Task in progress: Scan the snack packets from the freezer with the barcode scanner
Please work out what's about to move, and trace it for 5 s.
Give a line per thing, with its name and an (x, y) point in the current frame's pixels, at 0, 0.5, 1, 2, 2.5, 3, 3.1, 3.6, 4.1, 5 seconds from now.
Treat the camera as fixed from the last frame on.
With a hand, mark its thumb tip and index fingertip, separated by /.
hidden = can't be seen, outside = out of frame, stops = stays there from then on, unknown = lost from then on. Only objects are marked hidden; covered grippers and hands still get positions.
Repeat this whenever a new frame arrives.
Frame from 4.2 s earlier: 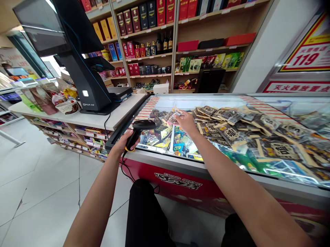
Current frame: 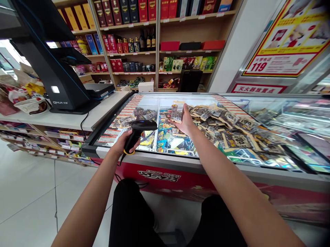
black and yellow barcode scanner: (139, 130) (112, 124) (110, 124) (102, 123) (104, 123) (108, 124) (111, 124) (125, 131) (128, 132) (105, 124)
small brown snack packet: (177, 112) (171, 111) (146, 122) (133, 123) hidden hidden hidden hidden hidden hidden
small brown snack packet: hidden hidden hidden hidden hidden hidden (165, 119) (165, 117) (165, 117) (140, 125)
left hand: (132, 130)/(142, 137) (109, 126)/(118, 130) (105, 124)/(115, 130) (94, 123)/(110, 124) (97, 122)/(112, 125) (104, 125)/(116, 127) (107, 126)/(118, 129) (118, 133)/(129, 138) (122, 133)/(130, 141) (98, 123)/(113, 124)
right hand: (184, 101)/(171, 107) (167, 109)/(166, 108) (148, 120)/(149, 118) (137, 128)/(136, 121) (153, 123)/(155, 118) unknown

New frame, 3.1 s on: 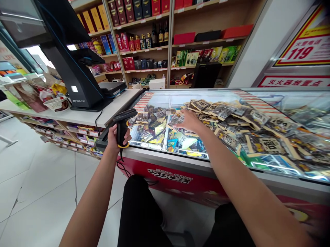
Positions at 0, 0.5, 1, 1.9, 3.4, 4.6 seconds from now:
black and yellow barcode scanner: (122, 121) (135, 129) (138, 131) (116, 122) (129, 126) (126, 125)
small brown snack packet: (176, 117) (177, 115) (177, 115) (150, 124) hidden hidden
left hand: (118, 124)/(128, 127) (128, 131)/(139, 136) (132, 131)/(139, 139) (110, 121)/(124, 122) (124, 128)/(137, 132) (120, 127)/(132, 129)
right hand: (173, 125)/(178, 112) (177, 112)/(178, 107) (178, 112)/(179, 107) (153, 121)/(154, 121) (175, 107)/(174, 107) (169, 116)/(172, 111)

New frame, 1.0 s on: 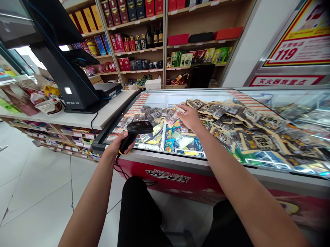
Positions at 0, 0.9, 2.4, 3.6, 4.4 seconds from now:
black and yellow barcode scanner: (135, 132) (112, 124) (126, 128) (123, 126) (116, 121)
small brown snack packet: (173, 115) (147, 124) hidden hidden hidden
small brown snack packet: hidden hidden (172, 111) (168, 116) (145, 117)
left hand: (128, 133)/(137, 140) (106, 123)/(120, 124) (121, 130)/(134, 133) (117, 129)/(129, 130) (112, 123)/(123, 127)
right hand: (175, 112)/(175, 107) (150, 122)/(151, 122) (172, 107)/(170, 107) (166, 116)/(169, 111) (148, 116)/(148, 113)

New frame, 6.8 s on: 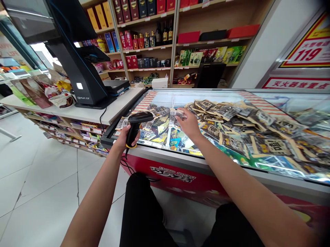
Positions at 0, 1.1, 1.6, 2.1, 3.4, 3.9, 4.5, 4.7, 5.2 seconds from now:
small brown snack packet: (177, 115) (161, 119) hidden hidden hidden hidden hidden hidden hidden
small brown snack packet: hidden hidden hidden (199, 107) (171, 121) (154, 114) hidden hidden hidden
small brown snack packet: hidden hidden hidden hidden hidden hidden hidden (196, 107) (193, 101)
right hand: (176, 116)/(175, 109) (163, 130)/(162, 125) (162, 122)/(161, 111) (201, 111)/(203, 105) (174, 115)/(173, 112) (160, 111)/(158, 113) (187, 110)/(188, 102) (200, 115)/(199, 107) (197, 96)/(198, 98)

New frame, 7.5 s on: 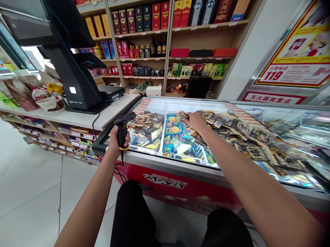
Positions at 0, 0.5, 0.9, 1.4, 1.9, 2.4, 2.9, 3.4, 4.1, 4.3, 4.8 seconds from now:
black and yellow barcode scanner: (123, 124) (128, 127) (130, 128) (130, 127) (123, 124) (124, 124) (125, 124) (130, 127) (127, 127) (119, 123) (120, 123)
small brown snack packet: (184, 116) (174, 107) (160, 122) (159, 121) (147, 117) hidden hidden hidden hidden hidden hidden
small brown snack packet: hidden hidden hidden hidden hidden hidden (186, 113) (168, 122) (168, 121) (163, 117) (139, 113)
left hand: (119, 124)/(127, 130) (123, 128)/(133, 132) (126, 129)/(134, 135) (124, 129)/(134, 134) (119, 125)/(126, 132) (120, 126)/(129, 130) (120, 125)/(131, 129) (125, 129)/(134, 134) (123, 127)/(131, 132) (116, 125)/(124, 131) (116, 123)/(125, 129)
right hand: (182, 119)/(186, 117) (175, 108)/(174, 113) (160, 123)/(159, 124) (158, 125)/(158, 127) (151, 117)/(150, 114) (172, 121)/(176, 116) (180, 118)/(188, 113) (163, 123)/(165, 122) (165, 125)/(167, 118) (163, 121)/(161, 114) (143, 111)/(140, 110)

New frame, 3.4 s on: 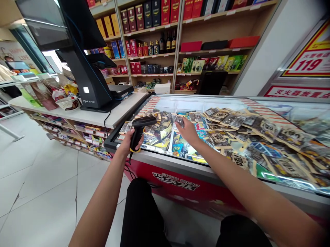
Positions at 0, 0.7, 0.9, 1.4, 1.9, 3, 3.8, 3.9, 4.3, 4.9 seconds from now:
black and yellow barcode scanner: (140, 126) (137, 126) (130, 122) (130, 122) (133, 123) (146, 131) (141, 127) (135, 124) (132, 122) (135, 124)
small brown snack packet: (179, 121) (179, 119) (173, 115) (148, 112) hidden hidden hidden hidden hidden hidden
small brown snack packet: hidden hidden hidden hidden (192, 117) (177, 121) (178, 121) (174, 118) (163, 114) hidden
left hand: (135, 128)/(144, 133) (133, 126)/(141, 131) (127, 123)/(134, 129) (126, 122)/(135, 128) (129, 123)/(138, 128) (140, 131)/(145, 140) (136, 128)/(144, 133) (131, 125)/(140, 129) (128, 122)/(137, 127) (131, 124)/(140, 128)
right hand: (174, 121)/(175, 120) (176, 124)/(177, 116) (173, 120)/(171, 113) (152, 109)/(149, 108) (189, 120)/(193, 116) (178, 117)/(178, 116) (179, 114)/(176, 114) (176, 113)/(173, 112) (168, 115)/(164, 112) (189, 127)/(193, 119)

